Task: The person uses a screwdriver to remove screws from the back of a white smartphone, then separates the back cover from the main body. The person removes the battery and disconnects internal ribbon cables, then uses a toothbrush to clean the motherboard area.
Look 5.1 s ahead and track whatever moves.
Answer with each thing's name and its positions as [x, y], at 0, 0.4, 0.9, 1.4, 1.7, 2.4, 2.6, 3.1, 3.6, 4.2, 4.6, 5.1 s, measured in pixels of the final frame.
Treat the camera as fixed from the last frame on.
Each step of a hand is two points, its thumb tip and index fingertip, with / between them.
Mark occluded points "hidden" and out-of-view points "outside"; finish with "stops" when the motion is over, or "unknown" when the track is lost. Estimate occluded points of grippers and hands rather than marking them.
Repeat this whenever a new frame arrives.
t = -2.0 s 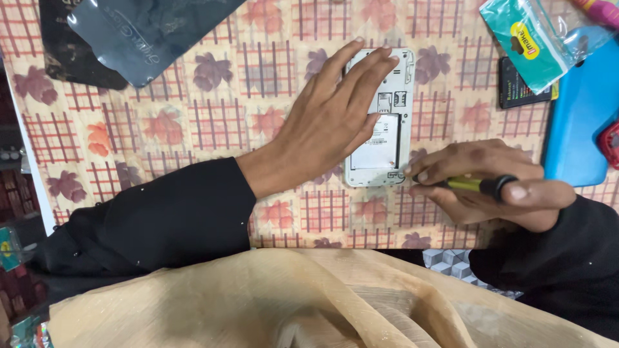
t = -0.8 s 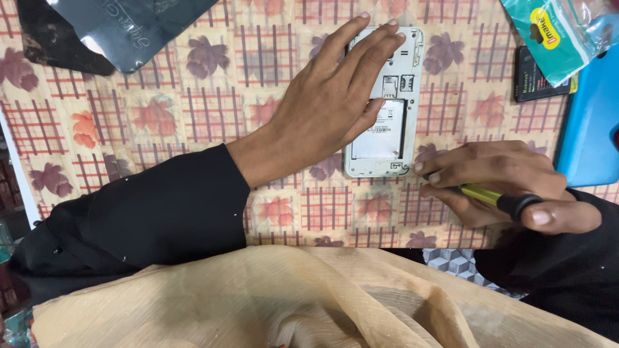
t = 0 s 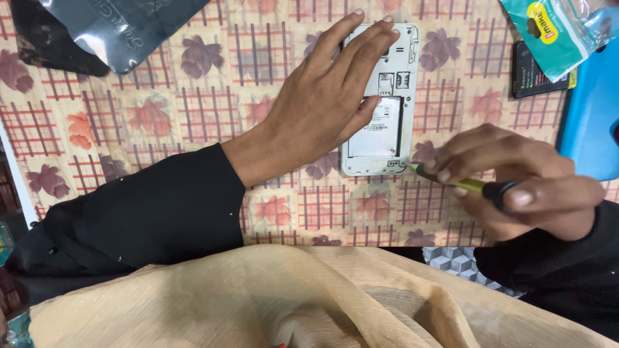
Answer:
green and black screwdriver: [466, 184] [463, 186] [472, 189] [464, 179] [468, 166] [462, 203] [457, 203] [443, 208] [445, 204] [457, 187] [458, 186] [469, 188]
right hand: [451, 189]/[513, 188] [438, 206]/[527, 199] [446, 199]/[499, 201] [440, 192]/[516, 187] [468, 192]/[469, 172] [515, 221]/[438, 198] [507, 225]/[432, 199] [500, 220]/[438, 197] [491, 222]/[461, 201] [438, 189]/[511, 184] [432, 209]/[528, 215] [434, 198]/[426, 165]

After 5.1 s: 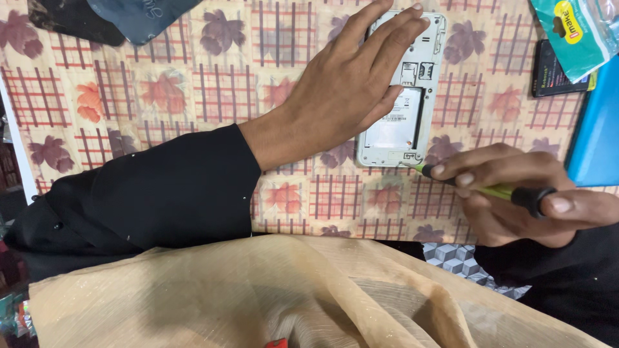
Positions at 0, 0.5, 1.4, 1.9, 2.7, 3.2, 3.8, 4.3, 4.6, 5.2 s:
green and black screwdriver: [482, 187] [472, 187] [475, 192] [483, 190] [564, 176] [560, 170] [557, 167] [558, 169] [557, 169] [554, 176]
left hand: [397, 90]/[419, 23] [396, 91]/[417, 23] [398, 92]/[417, 25] [401, 87]/[416, 24] [376, 157]/[382, 156] [389, 148]/[381, 147] [383, 157]/[364, 160] [377, 172]/[369, 162] [381, 173]/[363, 166] [341, 151]/[344, 151]
right hand: [443, 195]/[440, 159] [523, 208]/[454, 174] [554, 205]/[446, 181] [509, 210]/[479, 174] [545, 178]/[607, 174] [527, 175]/[576, 170] [525, 164]/[572, 158] [524, 166]/[573, 157] [523, 167]/[567, 158] [515, 180]/[562, 158]

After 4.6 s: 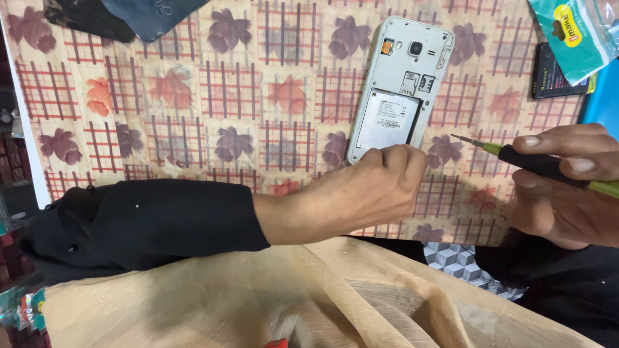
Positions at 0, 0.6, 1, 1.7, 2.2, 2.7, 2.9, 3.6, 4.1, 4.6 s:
green and black screwdriver: [559, 169] [555, 177] [507, 198] [482, 198] [478, 194] [482, 192] [476, 192] [481, 195] [488, 190] [481, 195]
white smartphone body: [400, 96] [398, 94] [413, 88] [420, 89] stops
left hand: [381, 171]/[364, 164] [342, 149]/[345, 149] [375, 155]/[381, 146] [369, 157]/[378, 150] [368, 155]/[377, 150] [369, 155]/[375, 151] [364, 160]/[363, 159] [366, 157]/[362, 161] [368, 162]/[366, 166] [372, 160]/[373, 157]
right hand: [524, 167]/[570, 159] [516, 180]/[564, 158] [488, 216]/[487, 181] [513, 211]/[461, 188] [445, 202]/[454, 187] [492, 211]/[459, 175] [464, 213]/[507, 170] [453, 205]/[490, 189] [445, 203]/[470, 171] [467, 207]/[457, 179]

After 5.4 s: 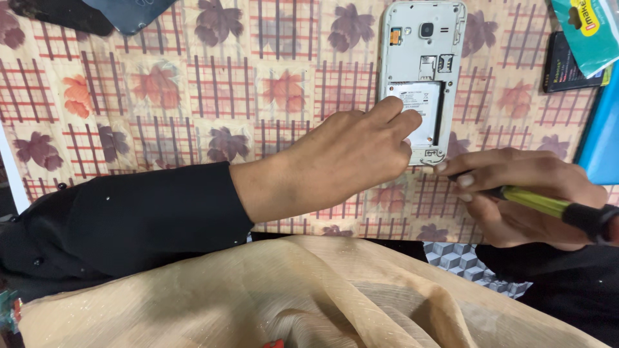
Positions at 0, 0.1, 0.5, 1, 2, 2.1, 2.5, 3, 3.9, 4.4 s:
green and black screwdriver: [517, 195] [513, 200] [468, 186] [472, 187] [438, 194] [438, 190] [426, 190] [438, 190] [437, 188] [440, 193]
left hand: [365, 151]/[369, 149] [361, 150]/[368, 149] [373, 150]/[389, 139] [379, 144]/[391, 141] [376, 145]/[393, 143] [377, 145]/[393, 141] [377, 151]/[400, 144] [376, 146]/[399, 139] [377, 148]/[395, 140] [375, 149]/[400, 138]
right hand: [463, 204]/[455, 184] [467, 211]/[456, 187] [543, 220]/[433, 172] [546, 214]/[441, 173] [448, 225]/[461, 212] [441, 226]/[473, 204] [421, 224]/[465, 214] [462, 228]/[466, 209] [419, 212]/[442, 201] [460, 222]/[451, 218]

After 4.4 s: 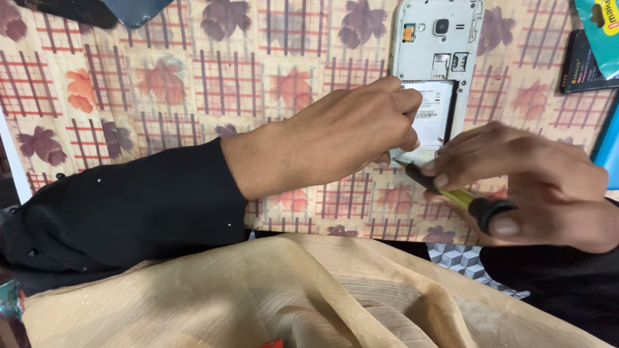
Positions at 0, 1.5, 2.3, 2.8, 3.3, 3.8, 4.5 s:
green and black screwdriver: [453, 193] [452, 193] [451, 189] [549, 193] [569, 163] [596, 51] [525, 116]
white smartphone body: [434, 81] [434, 81] [434, 81] [434, 81] [426, 79] [422, 87] [412, 146]
left hand: [384, 148]/[410, 138] [387, 149]/[406, 140] [386, 150]/[403, 142] [378, 133]/[402, 126] [380, 145]/[385, 148] [377, 144]/[386, 134] [356, 131]/[391, 99]
right hand: [472, 224]/[465, 219] [505, 237]/[441, 186] [511, 227]/[433, 177] [492, 174]/[496, 165] [517, 158]/[539, 140] [548, 74]/[576, 51] [468, 116]/[612, 118]

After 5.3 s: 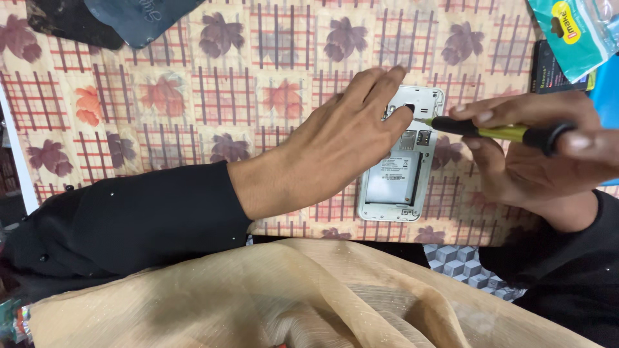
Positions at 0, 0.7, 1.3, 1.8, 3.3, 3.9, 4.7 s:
green and black screwdriver: [491, 130] [500, 125] [485, 66] [495, 83] hidden hidden hidden
white smartphone body: [402, 154] [401, 156] [401, 128] [410, 121] [421, 108] [419, 100] [419, 98]
left hand: [347, 129]/[389, 104] [384, 162]/[396, 105] [385, 130]/[395, 78] [398, 102]/[417, 36] [398, 110]/[389, 71] [399, 114]/[382, 48] [400, 106]/[384, 38]
right hand: [469, 136]/[555, 127] [459, 132]/[510, 98] [492, 87]/[477, 36] [437, 100]/[470, 47] [436, 99]/[469, 39] [415, 116]/[476, 25] [420, 113]/[477, 39]

